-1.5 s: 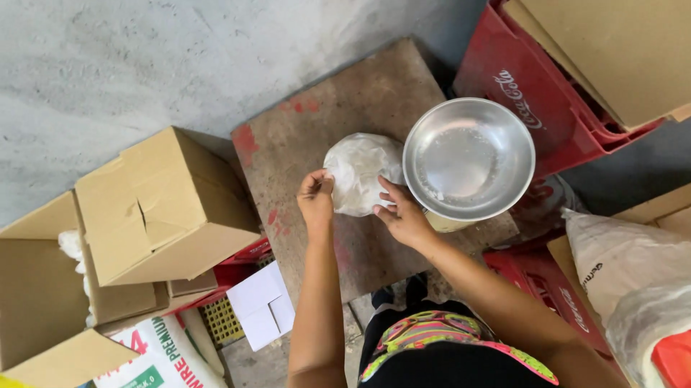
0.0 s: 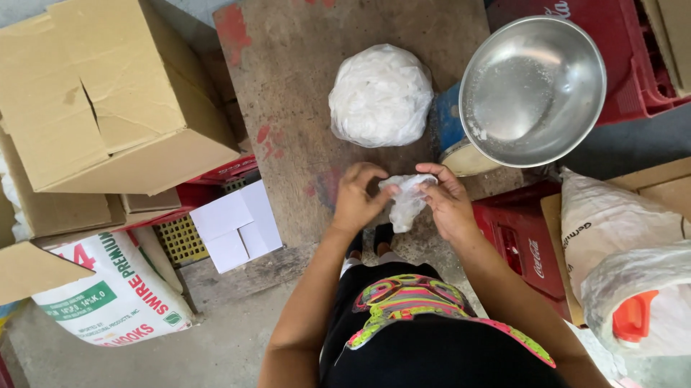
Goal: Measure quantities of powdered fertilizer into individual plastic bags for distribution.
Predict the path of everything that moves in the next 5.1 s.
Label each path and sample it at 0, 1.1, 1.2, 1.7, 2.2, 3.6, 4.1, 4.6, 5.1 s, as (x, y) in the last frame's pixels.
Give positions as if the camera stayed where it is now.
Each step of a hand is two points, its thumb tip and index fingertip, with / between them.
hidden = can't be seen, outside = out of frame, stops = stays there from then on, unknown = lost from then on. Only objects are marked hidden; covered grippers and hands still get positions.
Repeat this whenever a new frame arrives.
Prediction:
thin translucent plastic bag: (406, 198) (385, 195) (385, 200) (500, 131) (576, 100) (599, 151) stops
red plastic scoop: (633, 316) (633, 316) (633, 316) (633, 316) (633, 316) (633, 316) (639, 309) (612, 318) (590, 281)
left hand: (395, 188)/(384, 177) (347, 205)/(342, 198) (347, 196)/(348, 192) (438, 106)/(448, 82) (500, 98)/(539, 55) (629, 256)/(673, 208) (687, 339)/outside (649, 277)/(652, 247) (666, 292)/(664, 263)
right hand: (423, 186)/(421, 169) (431, 182)/(420, 176) (433, 192)/(417, 179) (559, 148)/(561, 133) (652, 126)/(677, 94) (578, 278)/(646, 256) (654, 349)/(685, 344) (645, 338)/(649, 337) (634, 300)/(623, 305)

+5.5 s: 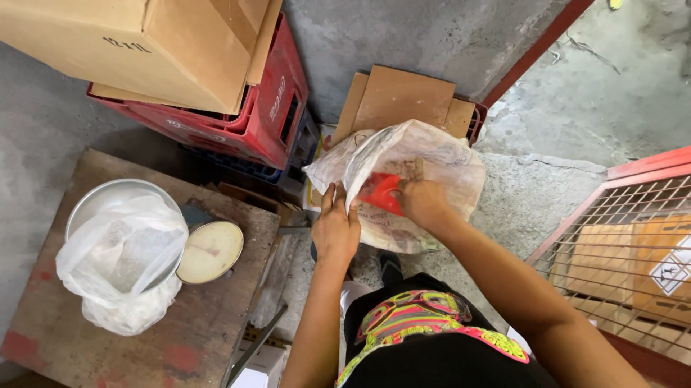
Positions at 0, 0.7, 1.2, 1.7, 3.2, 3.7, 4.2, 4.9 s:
thin translucent plastic bag: (122, 249) (122, 249) (122, 249) (122, 249) (122, 249) (122, 249) (122, 249) (95, 245)
red plastic scoop: (384, 193) (413, 201) (418, 200) (406, 198) (396, 197) (422, 204) (214, 210) (143, 203)
left hand: (354, 203)/(339, 183) (343, 199)/(326, 181) (347, 202)/(331, 183) (345, 201)/(329, 183) (346, 201)/(326, 183) (309, 206)/(289, 186) (143, 284)/(120, 271) (161, 280)/(133, 262)
right hand: (396, 195)/(405, 192) (420, 202)/(430, 201) (424, 201)/(436, 198) (412, 202)/(424, 197) (408, 203)/(415, 195) (449, 212)/(451, 197) (198, 224)/(208, 205) (110, 238)/(110, 226)

